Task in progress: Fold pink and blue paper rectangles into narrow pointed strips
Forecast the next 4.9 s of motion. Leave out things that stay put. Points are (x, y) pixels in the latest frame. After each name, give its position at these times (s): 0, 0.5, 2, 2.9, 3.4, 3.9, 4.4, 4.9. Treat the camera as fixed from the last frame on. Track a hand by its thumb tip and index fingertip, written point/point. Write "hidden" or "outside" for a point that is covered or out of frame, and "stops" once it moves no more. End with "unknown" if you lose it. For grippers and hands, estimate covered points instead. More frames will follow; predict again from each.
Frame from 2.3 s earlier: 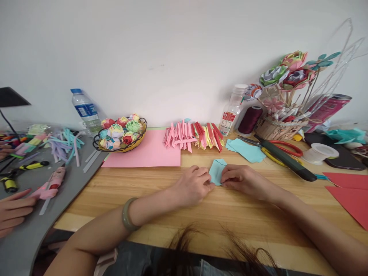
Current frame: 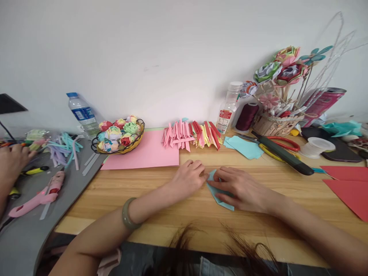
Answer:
light blue folded paper: (217, 192) (218, 188) (219, 187) (217, 187) (216, 187) (216, 186) (212, 165) (212, 166)
right hand: (218, 193)/(209, 187) (217, 175)/(217, 178) (218, 173)/(216, 175) (217, 174)/(213, 176) (217, 176)/(213, 177) (229, 175)/(220, 180) (231, 176)/(224, 171) (224, 171)/(220, 170)

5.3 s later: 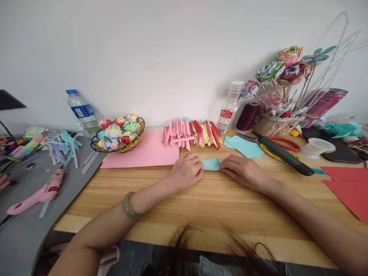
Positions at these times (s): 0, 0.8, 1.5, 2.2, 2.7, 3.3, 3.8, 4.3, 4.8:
light blue folded paper: (211, 164) (210, 166) (210, 166) (211, 167) (206, 174) (211, 173) (210, 174) (211, 171) (210, 170)
left hand: (202, 168)/(201, 171) (204, 167)/(202, 170) (203, 168)/(202, 166) (200, 173)/(203, 174) (203, 174)/(205, 167) (201, 173)/(204, 172) (206, 184)/(203, 177) (205, 175)/(202, 176) (201, 170)/(201, 170)
right hand: (224, 169)/(221, 171) (219, 168)/(220, 168) (223, 168)/(217, 167) (232, 174)/(221, 178) (222, 195)/(209, 198) (223, 173)/(215, 173) (223, 173)/(220, 178) (222, 170)/(221, 175) (219, 167)/(222, 174)

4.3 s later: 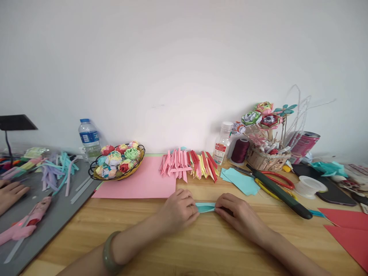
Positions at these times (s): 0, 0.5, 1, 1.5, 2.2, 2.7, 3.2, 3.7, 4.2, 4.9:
left hand: (200, 212)/(197, 213) (197, 205)/(196, 205) (197, 208)/(197, 210) (199, 210)/(198, 204) (201, 223)/(208, 212) (202, 233)/(205, 216) (200, 232)/(204, 217) (202, 225)/(204, 217) (204, 212)/(200, 212) (199, 208)/(197, 212)
right hand: (217, 207)/(217, 212) (215, 202)/(218, 211) (215, 204)/(216, 211) (215, 206)/(216, 211) (215, 220)/(203, 208) (216, 232)/(202, 205) (219, 219)/(206, 198) (216, 218)/(204, 206) (209, 209)/(206, 210) (209, 205)/(213, 206)

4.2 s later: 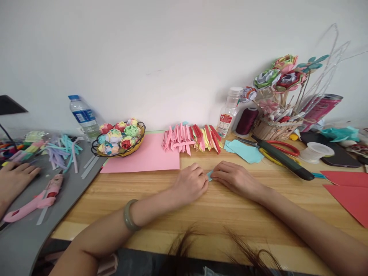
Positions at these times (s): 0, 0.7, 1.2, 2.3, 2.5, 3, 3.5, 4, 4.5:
light blue folded paper: (210, 176) (209, 176) (209, 178) hidden hidden (212, 176) (212, 173) (212, 169) (211, 165)
left hand: (209, 180)/(205, 180) (205, 177)/(202, 180) (203, 178)/(201, 174) (206, 180)/(205, 181) (206, 180)/(204, 184) (204, 178)/(206, 177) (203, 175)/(202, 174) (201, 171)/(198, 172) (200, 166)/(195, 170)
right hand: (215, 177)/(211, 178) (214, 174)/(217, 175) (215, 175)/(217, 176) (216, 180)/(214, 183) (216, 179)/(217, 184) (222, 178)/(215, 177) (226, 174)/(221, 178) (230, 169)/(227, 173) (232, 166)/(228, 167)

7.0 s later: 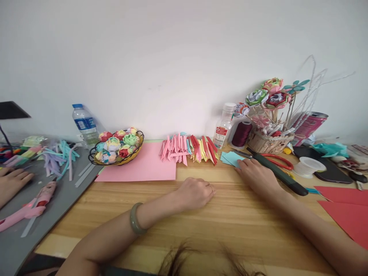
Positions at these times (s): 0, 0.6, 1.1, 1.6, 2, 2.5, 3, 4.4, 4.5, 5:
light blue paper rectangle: (237, 159) (218, 175) (213, 189) (212, 189) (211, 189) (210, 188) (208, 179) stops
left hand: (214, 193)/(209, 192) (216, 191)/(216, 180) (208, 196)/(209, 196) (202, 186)/(205, 188) (201, 184)/(201, 184) (201, 188)/(199, 185) (202, 178)/(198, 176) stops
right hand: (240, 168)/(240, 168) (229, 181)/(223, 178) (228, 196)/(222, 197) (225, 188)/(223, 192) (223, 186)/(222, 188) (221, 186)/(218, 184) (218, 179)/(218, 180) (221, 177)/(221, 180) stops

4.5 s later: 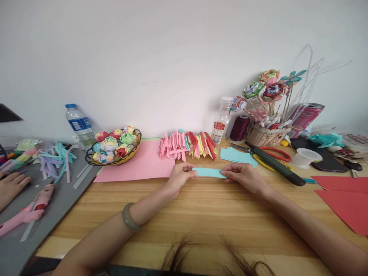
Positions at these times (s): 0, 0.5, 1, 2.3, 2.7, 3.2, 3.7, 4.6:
light blue paper rectangle: (209, 172) (209, 172) (210, 172) (212, 177) (213, 175) (213, 175) (210, 176) (202, 178)
left hand: (201, 171)/(195, 169) (200, 172)/(196, 169) (200, 170)/(195, 170) (197, 180)/(199, 185) (207, 182)/(204, 182) (205, 183)/(212, 184) (203, 184)/(208, 185) (201, 185)/(200, 186)
right hand: (220, 171)/(221, 175) (222, 170)/(221, 173) (222, 170)/(221, 174) (227, 175)/(223, 178) (229, 175)/(224, 177) (226, 177)/(217, 175) (224, 175)/(216, 172) (215, 180)/(207, 176)

